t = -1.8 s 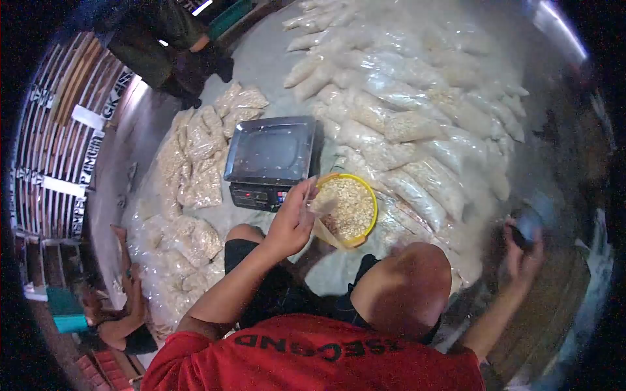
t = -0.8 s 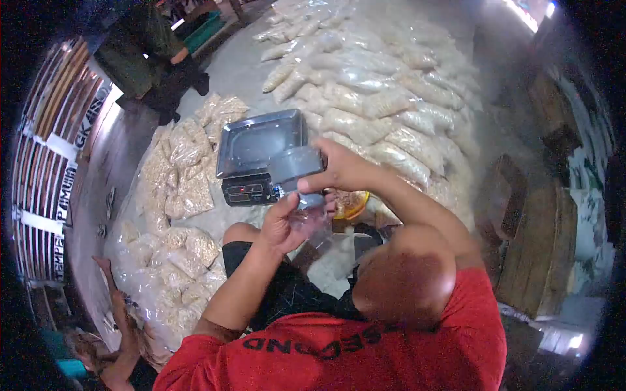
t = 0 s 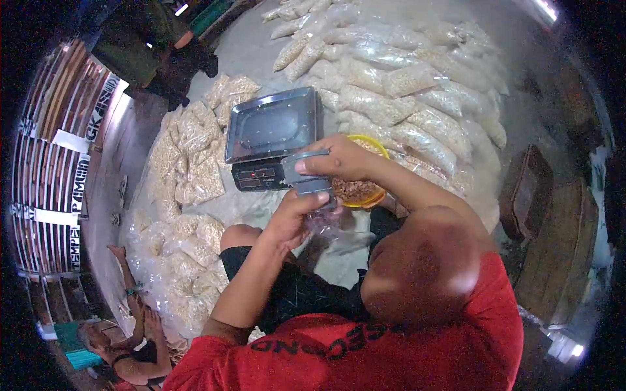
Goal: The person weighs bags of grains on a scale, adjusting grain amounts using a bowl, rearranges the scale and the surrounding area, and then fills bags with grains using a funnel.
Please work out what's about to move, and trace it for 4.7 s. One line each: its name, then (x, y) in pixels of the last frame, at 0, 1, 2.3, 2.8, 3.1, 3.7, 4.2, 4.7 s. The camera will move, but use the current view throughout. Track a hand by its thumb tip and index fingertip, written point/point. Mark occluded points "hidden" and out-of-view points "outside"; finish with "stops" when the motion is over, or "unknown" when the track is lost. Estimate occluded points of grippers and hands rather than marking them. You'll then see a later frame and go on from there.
gray plastic funnel: (307, 173) (287, 199) (315, 174) (246, 190) (258, 181) (344, 171) (334, 171) (255, 182)
clear plastic grain bag: (321, 225) (307, 222) (315, 222) (301, 207) (295, 203) (298, 200) (293, 203) (286, 207)
left hand: (323, 194)/(330, 183) (292, 220)/(276, 193) (332, 189)/(305, 166) (275, 202)/(262, 188) (286, 197)/(272, 182) (356, 188)/(335, 164) (345, 187)/(321, 164) (279, 193)/(259, 177)
right hand: (301, 168)/(303, 170) (341, 181)/(336, 165) (344, 165)/(345, 154) (340, 182)/(331, 165) (343, 174)/(339, 161) (344, 147)/(345, 138) (353, 147)/(351, 146) (338, 183)/(328, 159)

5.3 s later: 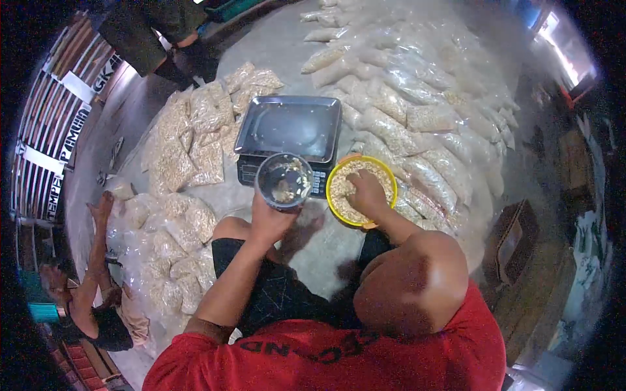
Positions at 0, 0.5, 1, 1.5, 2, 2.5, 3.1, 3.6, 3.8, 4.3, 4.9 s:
gray plastic funnel: (285, 181) (352, 194) (349, 191) (301, 188) (244, 183) (328, 182) (358, 190) (332, 193) (315, 193) (241, 194) (300, 183)
clear plastic grain bag: (308, 213) (300, 205) (301, 206) (318, 222) (275, 207) (288, 209) (302, 208) (291, 208) (288, 207) (277, 204) (317, 212)
left hand: (302, 198)/(279, 169) (349, 211)/(338, 189) (356, 210)/(338, 183) (319, 206)/(297, 180) (268, 199)/(251, 181) (334, 202)/(313, 176) (360, 209)/(345, 182) (346, 212)/(321, 181) (330, 212)/(310, 182) (270, 210)/(250, 188) (310, 204)/(287, 172)
right hand: (350, 196)/(349, 177) (363, 173)/(366, 162) (374, 163)/(367, 166) (351, 207)/(349, 181) (347, 197)/(347, 171) (358, 177)/(358, 167) (380, 164)/(368, 169) (352, 191)/(353, 177) (349, 208)/(347, 185) (348, 202)/(350, 170) (358, 183)/(360, 170)

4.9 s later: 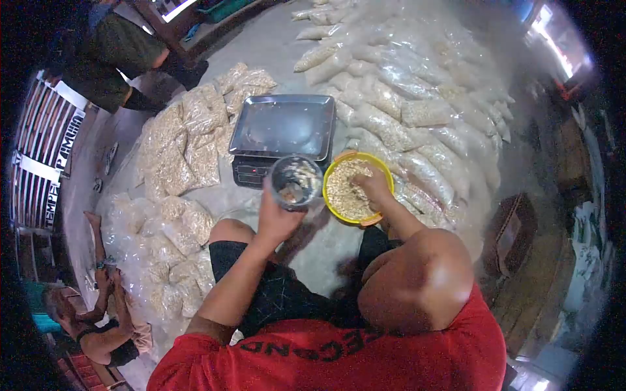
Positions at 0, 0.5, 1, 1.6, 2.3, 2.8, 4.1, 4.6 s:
gray plastic funnel: (295, 182) (353, 185) (336, 188) (252, 175) (201, 170) (319, 170) (335, 192) (333, 195)
clear plastic grain bag: (314, 210) (295, 209) (287, 211) (278, 197) (255, 195) (314, 218) hidden hidden
left hand: (307, 203)/(283, 171) (358, 205)/(342, 178) (343, 207)/(324, 177) (281, 190)/(265, 171) (248, 187)/(232, 164) (321, 195)/(300, 158) (344, 209)/(321, 175) (346, 210)/(321, 179)
right hand: (354, 180)/(356, 167) (366, 164)/(368, 156) (366, 166)/(362, 169) (355, 181)/(358, 179) (347, 180)/(351, 178) (356, 156)/(355, 147) (344, 203)/(333, 196) (343, 211)/(337, 207)

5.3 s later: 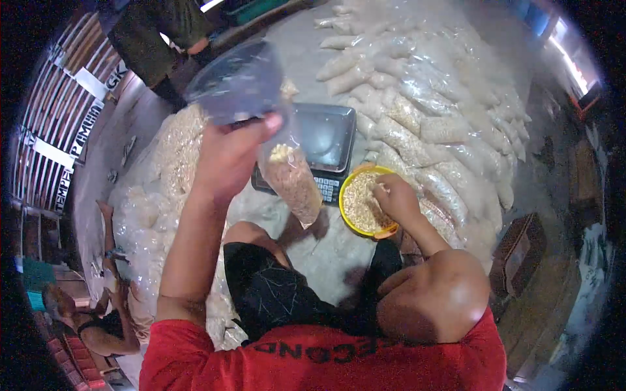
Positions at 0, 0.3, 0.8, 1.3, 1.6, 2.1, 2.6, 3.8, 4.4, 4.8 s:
gray plastic funnel: (238, 83) (238, 37) (339, 118) (365, 187) (378, 204) (375, 200) (361, 201) (352, 208) (347, 253) (344, 255)
clear plastic grain bag: (291, 176) (283, 107) (287, 116) (307, 127) stops
left hand: (270, 119)/(266, 90) (269, 62)/(260, 41) (335, 132)/(327, 101) (369, 200)/(355, 166) (372, 218)/(369, 185) (364, 213)/(362, 188) (363, 217)/(354, 187) (358, 227)/(351, 200) (339, 258)/(344, 241) (363, 206)/(350, 192)
right hand: (372, 190)/(380, 183) (372, 191)/(379, 187) (386, 197)/(389, 195) (396, 191)/(396, 187) (371, 191)/(374, 202) (365, 206)/(375, 202) (389, 193)/(391, 192) (399, 188)/(401, 190) (383, 198)/(384, 198) (378, 184)/(379, 178)

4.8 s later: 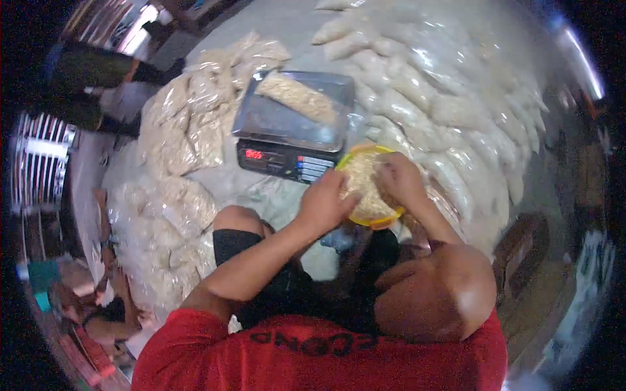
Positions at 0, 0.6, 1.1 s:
left hand: (358, 200)/(345, 181) (335, 143)/(334, 138) (331, 144)/(332, 137)
right hand: (378, 172)/(380, 163) (346, 146)/(340, 140) (333, 148)/(326, 129)

